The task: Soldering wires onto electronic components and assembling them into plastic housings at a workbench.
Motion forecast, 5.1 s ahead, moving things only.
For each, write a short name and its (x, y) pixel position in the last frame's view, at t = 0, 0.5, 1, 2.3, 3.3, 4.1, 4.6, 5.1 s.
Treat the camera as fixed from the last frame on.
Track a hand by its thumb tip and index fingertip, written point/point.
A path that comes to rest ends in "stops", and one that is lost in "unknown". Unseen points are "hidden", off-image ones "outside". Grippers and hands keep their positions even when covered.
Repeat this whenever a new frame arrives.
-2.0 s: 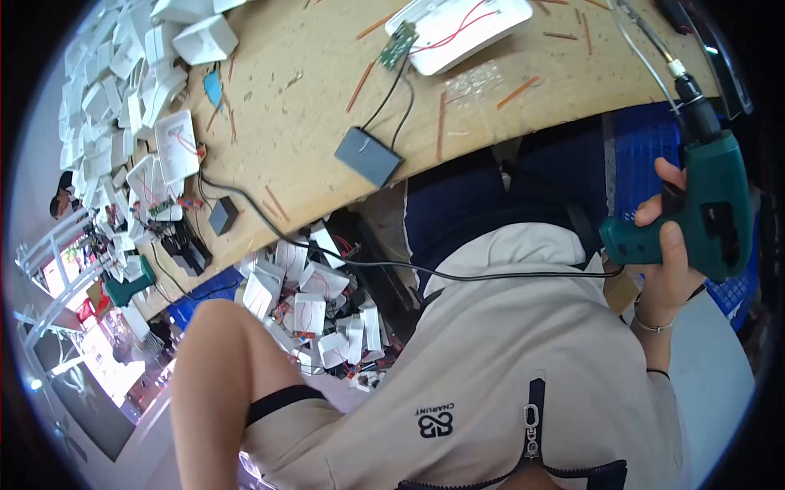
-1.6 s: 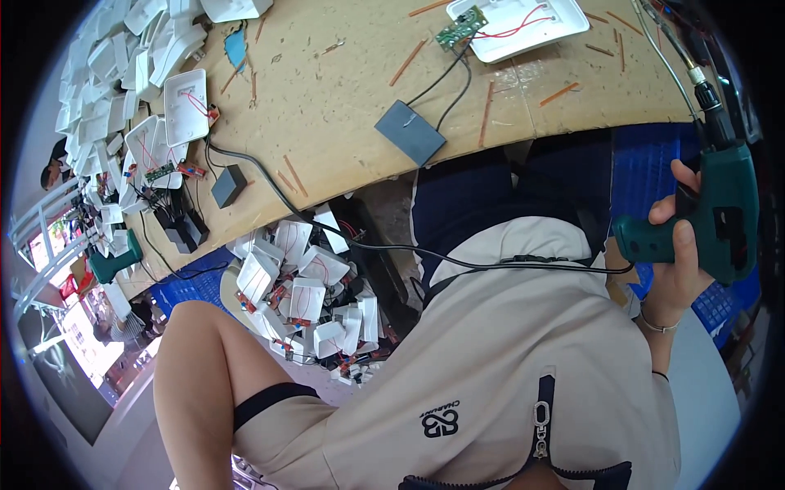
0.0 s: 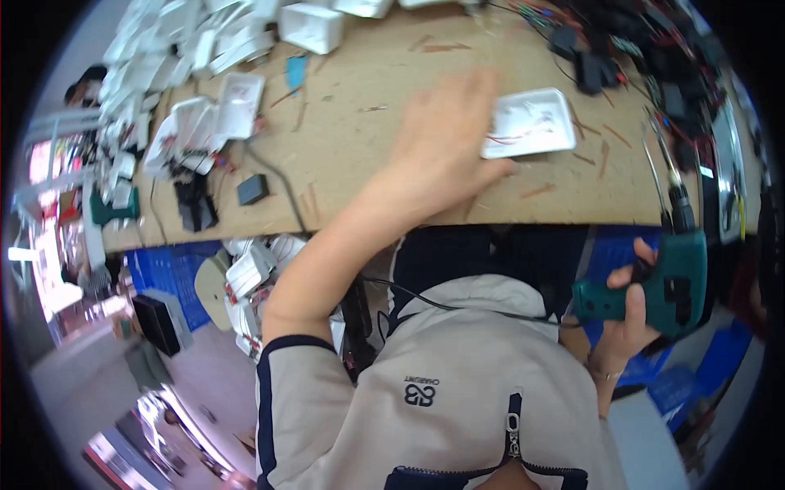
green soldering gun: (675, 279) (675, 271) (672, 266) (674, 278) (701, 218) (635, 156) (634, 164) (637, 166)
white plastic housing: (524, 124) (148, 114) (199, 99) (204, 106) stops
black box with wired circuit board: (340, 185) (220, 187) (182, 190) (210, 183) stops
white plastic housing: hidden hidden hidden (540, 108) (544, 79) (546, 105) stops
black box with wired circuit board: hidden hidden hidden hidden outside outside outside (549, 156)
left hand: (508, 164)/(496, 74) (180, 121)/(155, 112) (212, 87)/(166, 69) (549, 175)/(564, 155) outside outside outside (548, 168)/(559, 160)
right hand: (638, 286)/(663, 243) (642, 276)/(668, 240) (637, 270)/(666, 234) (640, 283)/(669, 248) (682, 256)/(670, 188) (620, 174)/(611, 127) (620, 180)/(606, 132) (626, 183)/(605, 134)

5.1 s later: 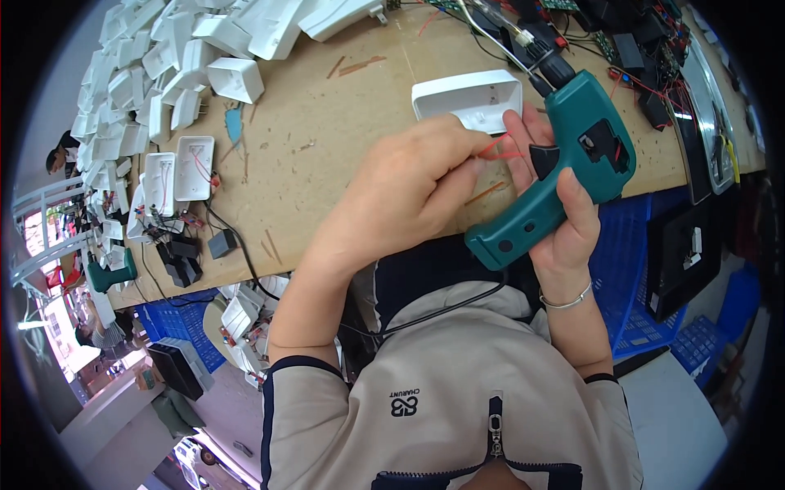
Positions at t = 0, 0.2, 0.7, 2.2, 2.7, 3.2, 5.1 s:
green soldering gun: (585, 137) (585, 136) (583, 132) (604, 247) (603, 238) (605, 236) (609, 250)
white plastic housing: (467, 102) (468, 99) (467, 99) (483, 98) stops
black box with wired circuit board: (472, 157) (484, 142) (364, 215) hidden hidden hidden hidden
left hand: (474, 170)/(486, 158) (481, 155)/(489, 145) (489, 150)/(486, 139) (503, 95)/(490, 93) (502, 92)/(489, 94) (501, 93)/(488, 95) (489, 94)/(481, 92)
right hand: (571, 163)/(544, 110) (575, 162)/(546, 109) (570, 161)/(551, 107) (560, 281)/(574, 229) (554, 274)/(571, 228) (554, 272)/(574, 234) (561, 285)/(589, 231)

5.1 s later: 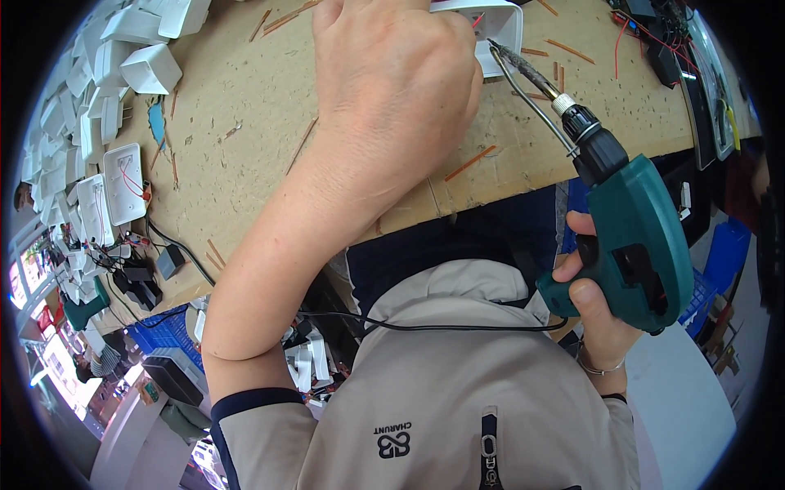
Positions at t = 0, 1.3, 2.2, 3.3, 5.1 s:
green soldering gun: (633, 235) (667, 250) (639, 239) (634, 204) (642, 210)
white plastic housing: (466, 38) (444, 41) (461, 33) (470, 29) (467, 30)
left hand: (474, 30)/(462, 27) (459, 131)/(479, 99) (497, 5)/outside (493, 21)/(493, 17) (483, 13)/(483, 9)
right hand: (579, 282)/(603, 205) (621, 289)/(636, 208) (593, 285)/(599, 209) (583, 245)/(599, 184) (584, 251)/(616, 176)

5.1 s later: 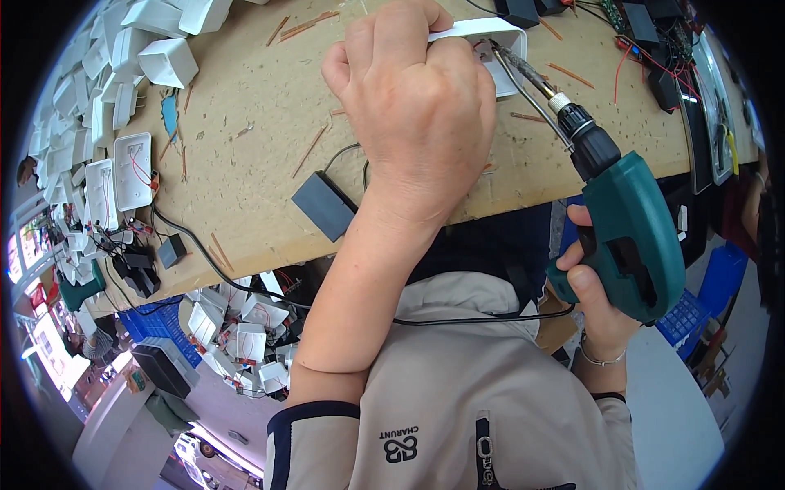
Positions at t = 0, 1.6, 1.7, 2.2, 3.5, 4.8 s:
green soldering gun: (629, 230) (622, 255) (623, 258) (642, 278) (660, 273) (666, 276)
white plastic housing: (469, 54) (463, 56) (461, 57) (457, 51) (76, 217) (75, 222)
black box with wired circuit board: (325, 205) (319, 205) (318, 204) (315, 196) hidden (129, 275)
left hand: (486, 37)/(485, 34) (489, 43)/(489, 40) (490, 47)/(488, 38) (464, 72)/(451, 58) (72, 189)/(53, 208) (521, 133)/(522, 66)
right hand: (570, 268)/(605, 197) (568, 292)/(596, 223) (569, 296)/(594, 226) (589, 314)/(600, 247) (612, 298)/(650, 231) (621, 299)/(652, 237)

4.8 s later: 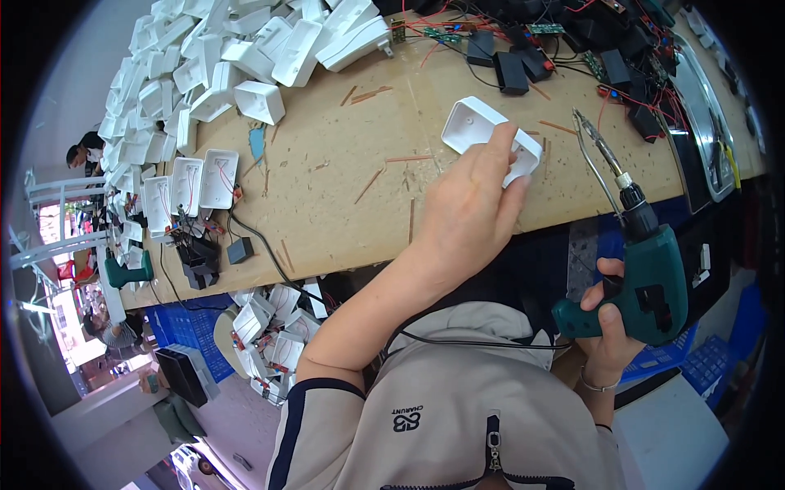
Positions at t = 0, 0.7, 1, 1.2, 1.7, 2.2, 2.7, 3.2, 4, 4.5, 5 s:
green soldering gun: (650, 279) (661, 274) (663, 252) (631, 211) (599, 190) (507, 149) (545, 154) (595, 203) (617, 167) (646, 284) (613, 306)
white plastic housing: (491, 138) (484, 143) (484, 143) (484, 143) (484, 143) (484, 143) (484, 143) (484, 143) (484, 143) (504, 143) (509, 141)
black box with wired circuit board: hidden (459, 14) (320, 149) (363, 186) (413, 142) (353, 194) (332, 174) (416, 184) (383, 215) (386, 210) (393, 207)
left hand: (513, 174)/(507, 126) (418, 3)/(415, 1) (324, 100)/(332, 86) (368, 164)/(372, 150) (424, 157)/(409, 130) (357, 144)/(371, 132) (448, 162)/(446, 156) (458, 156)/(459, 143) (503, 209)/(514, 193) (494, 161)/(495, 152) (509, 151)/(509, 143)
right hand: (607, 302)/(635, 249) (619, 295)/(646, 244) (625, 288)/(631, 222) (607, 250)/(596, 179) (572, 228)/(563, 157) (493, 222)/(456, 113) (526, 215)/(495, 122) (558, 249)/(553, 150) (599, 209)/(582, 133) (604, 314)/(623, 256) (571, 332)/(586, 289)

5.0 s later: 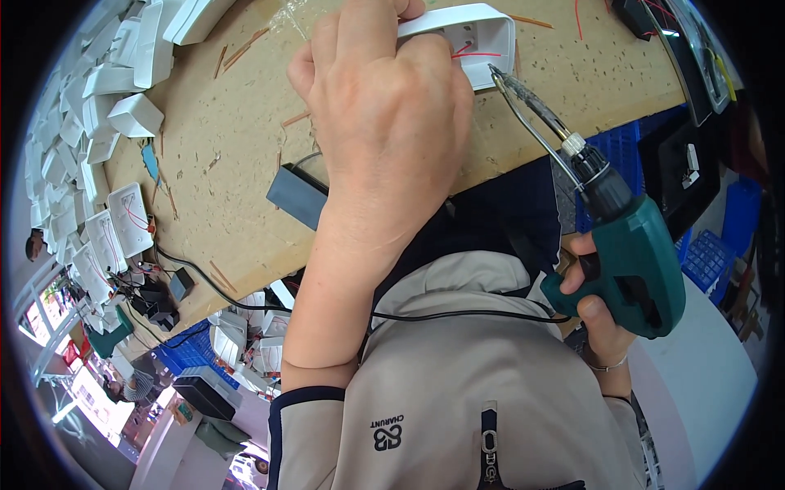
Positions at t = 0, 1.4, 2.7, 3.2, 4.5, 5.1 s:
green soldering gun: (635, 260) (626, 235) (628, 242) (630, 237) (664, 291) (664, 268)
white plastic housing: (451, 48) (458, 47) (459, 50) (465, 47) (451, 48) (434, 47)
left hand: (455, 61)/(453, 48) (443, 64)/(440, 53) (443, 75)/(441, 63) (444, 80)/(439, 69) (451, 75)/(449, 65) (462, 83)/(469, 68)
right hand: (588, 304)/(595, 233) (569, 278)/(584, 225) (563, 292)/(594, 211) (563, 282)/(598, 198) (598, 331)/(616, 250) (606, 314)/(625, 230)

